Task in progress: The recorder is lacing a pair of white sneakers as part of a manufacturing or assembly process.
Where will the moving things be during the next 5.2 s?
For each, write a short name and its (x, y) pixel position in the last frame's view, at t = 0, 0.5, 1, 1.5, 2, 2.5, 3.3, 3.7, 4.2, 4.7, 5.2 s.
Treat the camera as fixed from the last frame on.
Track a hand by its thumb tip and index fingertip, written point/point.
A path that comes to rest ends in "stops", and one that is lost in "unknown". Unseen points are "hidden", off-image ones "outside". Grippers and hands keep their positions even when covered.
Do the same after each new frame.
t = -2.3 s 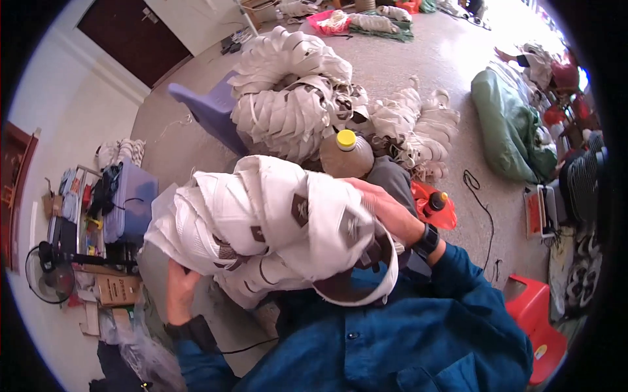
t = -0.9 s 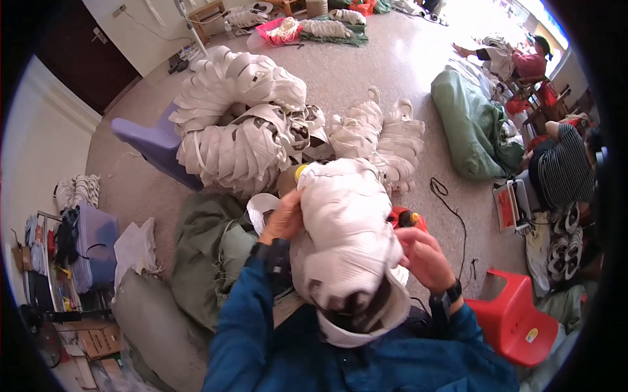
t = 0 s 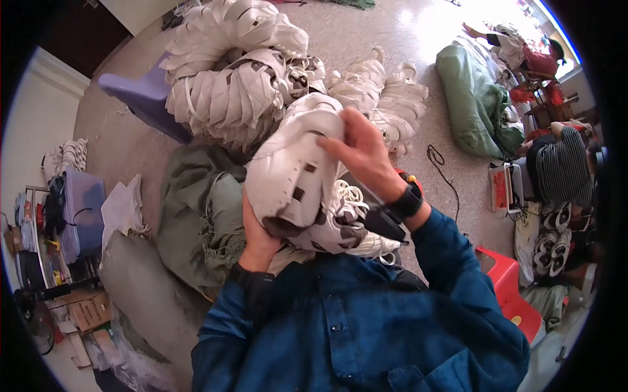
stack of white sneaker uppers: (294, 167) (293, 157) (289, 149) (318, 186) (319, 171) (320, 179) (312, 186) (311, 197) stops
bundle of white shoelaces: (368, 245) (368, 245) (368, 245) (368, 245) (368, 245) (368, 245) (358, 265) (362, 272) (366, 340) outside outside
laced white sneaker upper: (336, 223) (336, 223) (341, 225) (316, 266) (311, 260) stops
left hand: (246, 190)/(269, 177) (290, 223)/(283, 211) (347, 214)/(305, 178) (287, 254)/(265, 225) (296, 225)/(277, 186) (277, 228)/(268, 195) (280, 228)/(266, 199) (287, 258)/(288, 242) (355, 310)/(364, 266) (330, 327)/(333, 306) (243, 325)/(239, 313)
right hand: (322, 143)/(332, 133) (314, 122)/(326, 110) (307, 110)/(320, 98) (323, 155)/(325, 134) (331, 133)/(338, 117) (337, 149)/(340, 132) (358, 252)/(361, 248) (373, 257)/(368, 241) (389, 305)/(382, 294) (444, 320)/(424, 300) (505, 283)/(506, 229)

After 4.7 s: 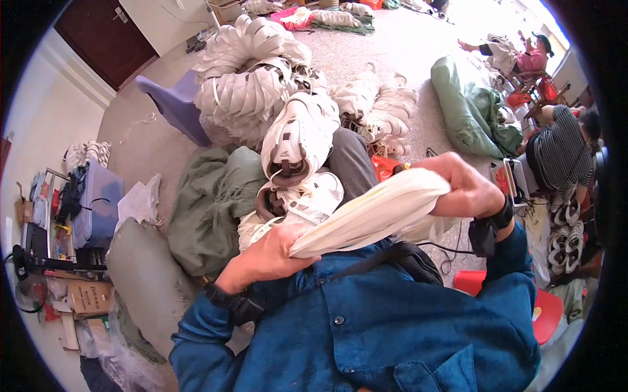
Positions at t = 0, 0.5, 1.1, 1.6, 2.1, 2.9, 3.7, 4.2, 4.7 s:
bundle of white shoelaces: (368, 214) (368, 168) (245, 198) (307, 242) (345, 221) stops
single white shoelace: hidden hidden hidden hidden (250, 224) (296, 174) (392, 183) (357, 202) (305, 182)
left hand: (318, 261)/(322, 239) (228, 229)/(227, 214) (101, 227)/(96, 213) (232, 297)/(232, 280) (244, 231)/(246, 234) (244, 180)/(250, 187) (298, 238)/(299, 241) (355, 212)/(358, 187) (160, 200)/(157, 210)
right hand: (428, 206)/(400, 187) (466, 137)/(440, 91) (447, 153)/(436, 138) (410, 213)/(403, 201) (396, 200)/(393, 197) (268, 195)/(245, 161) (438, 134)/(431, 138) (361, 206)/(366, 231) (456, 165)/(459, 186)

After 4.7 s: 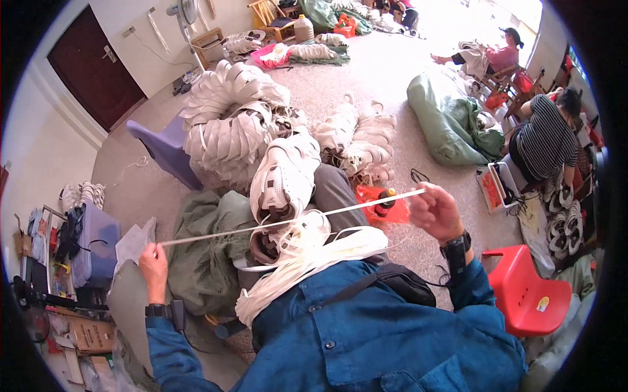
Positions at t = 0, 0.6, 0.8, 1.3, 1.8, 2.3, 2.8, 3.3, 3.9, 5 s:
single white shoelace: (289, 221) (317, 249) (320, 252) (305, 250) (249, 269) (334, 236) (338, 228) (311, 194) (300, 189) (305, 195)
left hand: (159, 245)/(157, 254) (162, 280)/(161, 286) (163, 278)/(162, 284) (251, 214)/(247, 213) (321, 209)/(314, 197) (315, 204)/(309, 191) (318, 206)/(311, 191) (317, 207)/(311, 194) (297, 199)/(300, 195) (305, 200)/(301, 196)
right hand: (428, 186)/(434, 205) (496, 175)/(490, 178) (504, 183)/(497, 182) (387, 197)/(382, 198) (337, 201)/(339, 210) (336, 189)/(335, 194) (322, 187)/(322, 191) (313, 186)/(314, 182) (308, 188)/(322, 187) (312, 199)/(321, 199)

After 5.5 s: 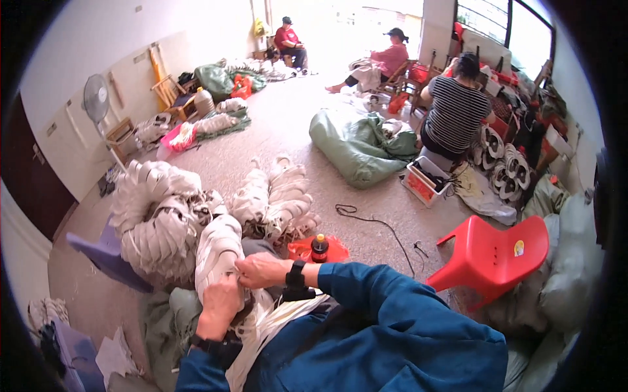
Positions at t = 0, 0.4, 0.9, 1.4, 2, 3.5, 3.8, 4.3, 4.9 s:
stack of white sneaker uppers: (220, 255) (224, 262) (217, 266) (217, 266) (217, 266) (217, 266) (217, 266) (215, 271) (214, 272)
single white shoelace: (237, 272) (205, 283) (231, 260) (261, 275) (254, 283) (228, 270) (233, 267) (229, 274) (239, 273)
left hand: (233, 286)/(231, 285) (163, 311)/(162, 315) (241, 318)/(245, 311) (255, 312)/(261, 306) (230, 302)/(233, 303) (223, 271)/(222, 270) (225, 273)/(223, 270) (219, 258)/(210, 239) (232, 273)/(234, 261)
right hand: (242, 276)/(247, 269) (235, 269)/(236, 262) (287, 201)/(268, 199) (308, 198)/(289, 196) (287, 257)/(288, 259) (234, 269)/(235, 269) (241, 259)/(242, 260) (236, 258)/(236, 265) (242, 265)/(243, 269)

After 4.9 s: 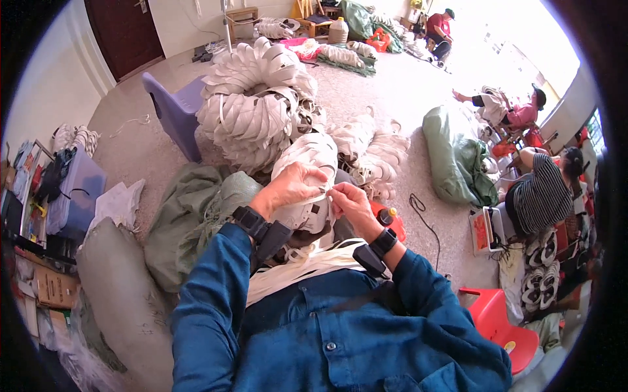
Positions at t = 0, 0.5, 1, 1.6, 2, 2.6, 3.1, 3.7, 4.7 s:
stack of white sneaker uppers: (306, 178) (306, 178) (312, 173) (315, 172) (313, 172) (312, 174) (305, 171) (310, 178) (319, 169)
single white shoelace: (322, 194) (324, 197) (325, 201) (324, 199) (323, 195) (319, 186) (309, 179) (317, 166) (330, 181)
left hand: (317, 191)/(325, 181) (318, 193)/(321, 181) (321, 193)/(322, 184) (318, 193)/(320, 183) (318, 193)/(319, 184) (313, 178)/(322, 181) (311, 178)/(322, 176) (309, 186)/(311, 178) (315, 174)/(317, 176)
right hand: (331, 189)/(327, 194) (329, 194)/(328, 198) (330, 196)/(329, 200) (330, 198)/(326, 201) (330, 197)/(328, 198) (325, 190)/(327, 191) (317, 191)/(317, 182) (330, 160)/(328, 156) (322, 172)/(319, 168)

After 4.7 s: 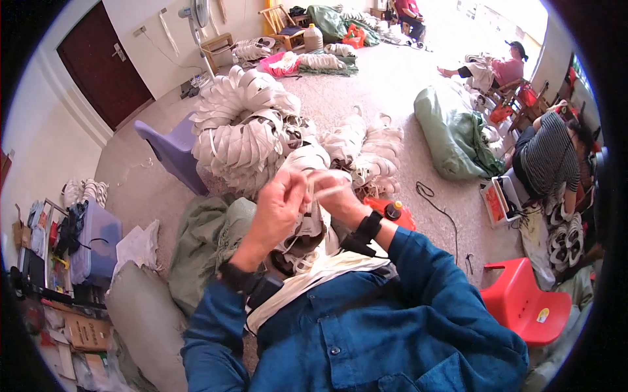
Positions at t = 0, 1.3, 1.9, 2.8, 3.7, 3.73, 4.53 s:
single white shoelace: (316, 191) (327, 197) (342, 199) (340, 200) (329, 199) (327, 198) (334, 201)
left hand: (298, 188)/(300, 190) (292, 189)/(293, 189) (297, 195)/(297, 193) (289, 203)/(286, 199) (293, 197)/(290, 197) (294, 198)/(291, 198) (298, 223)/(299, 216)
right hand: (309, 184)/(306, 180) (351, 199)/(346, 200) (310, 210)/(309, 205) (298, 210)/(299, 205) (313, 228)/(317, 228) (313, 221)/(317, 222) (359, 202)/(352, 199)

